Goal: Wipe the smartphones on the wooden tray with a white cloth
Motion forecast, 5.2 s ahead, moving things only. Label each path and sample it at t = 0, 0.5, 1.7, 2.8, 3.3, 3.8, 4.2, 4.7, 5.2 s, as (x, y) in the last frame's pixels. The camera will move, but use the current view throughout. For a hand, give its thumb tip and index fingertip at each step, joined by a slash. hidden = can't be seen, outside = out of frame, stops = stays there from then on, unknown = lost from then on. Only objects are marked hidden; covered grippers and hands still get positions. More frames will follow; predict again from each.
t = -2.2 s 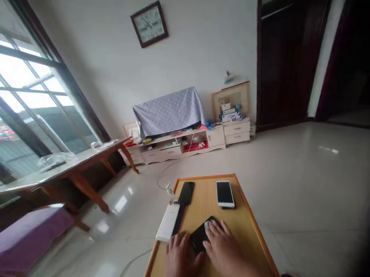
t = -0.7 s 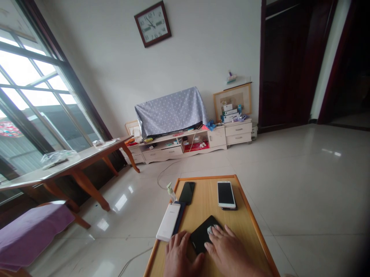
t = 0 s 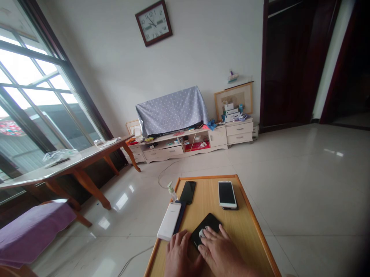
right hand: (201, 248)/(197, 239) (205, 250)/(198, 249) (201, 252)/(199, 239) (201, 244)/(196, 234) (198, 249)/(191, 239) (198, 249)/(192, 238) (195, 258)/(190, 240) (197, 253)/(193, 235) (197, 252)/(196, 236)

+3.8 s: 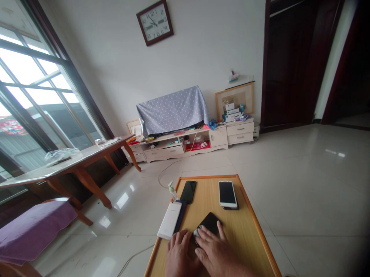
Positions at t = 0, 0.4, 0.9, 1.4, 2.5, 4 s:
small white cloth: (197, 232) (196, 234) (198, 230) (201, 230) (208, 230) (214, 223)
right hand: (198, 248)/(192, 237) (196, 257)/(191, 239) (197, 252)/(193, 234) (198, 250)/(196, 235) (203, 247)/(202, 233) (210, 238)/(209, 226)

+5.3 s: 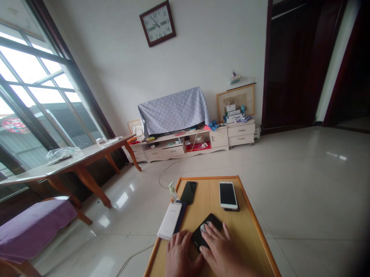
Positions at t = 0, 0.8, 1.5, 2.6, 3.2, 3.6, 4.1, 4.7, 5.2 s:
small white cloth: (204, 228) (198, 232) (208, 221) (209, 220) (209, 219) (203, 227) (198, 232) stops
right hand: (202, 248)/(199, 232) (198, 250)/(193, 237) (204, 235)/(203, 225) (205, 234)/(204, 223) (206, 235)/(203, 224) (201, 242)/(198, 231) (198, 252)/(193, 238) stops

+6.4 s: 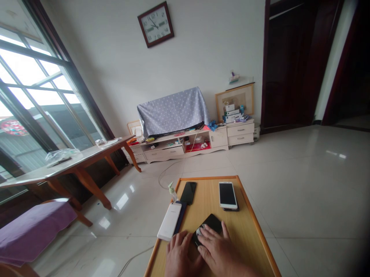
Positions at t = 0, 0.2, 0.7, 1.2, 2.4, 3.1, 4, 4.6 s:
small white cloth: (199, 232) (207, 222) (201, 232) (201, 232) (207, 234) (206, 226) (209, 229) (207, 226)
right hand: (201, 245)/(195, 237) (205, 237)/(203, 226) (202, 251)/(195, 238) (202, 250)/(196, 237) (205, 240)/(201, 242) (206, 243)/(202, 232) (209, 237)/(204, 236) (208, 239)/(204, 231)

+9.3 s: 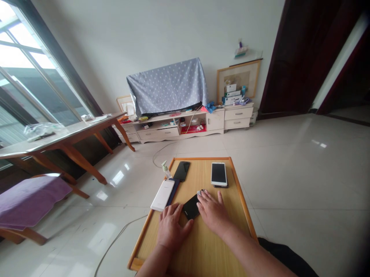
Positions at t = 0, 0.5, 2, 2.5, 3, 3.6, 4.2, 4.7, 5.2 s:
small white cloth: (200, 193) (196, 195) (185, 206) (184, 207) (188, 204) (186, 209) (188, 210) (195, 197) (198, 195)
right hand: (199, 203)/(196, 195) (195, 206)/(192, 197) (188, 218)/(181, 208) (186, 221)/(179, 211) (189, 216)/(184, 208) (187, 224)/(181, 218) (188, 222)/(183, 219) (192, 210)/(190, 200) (194, 206)/(193, 196)

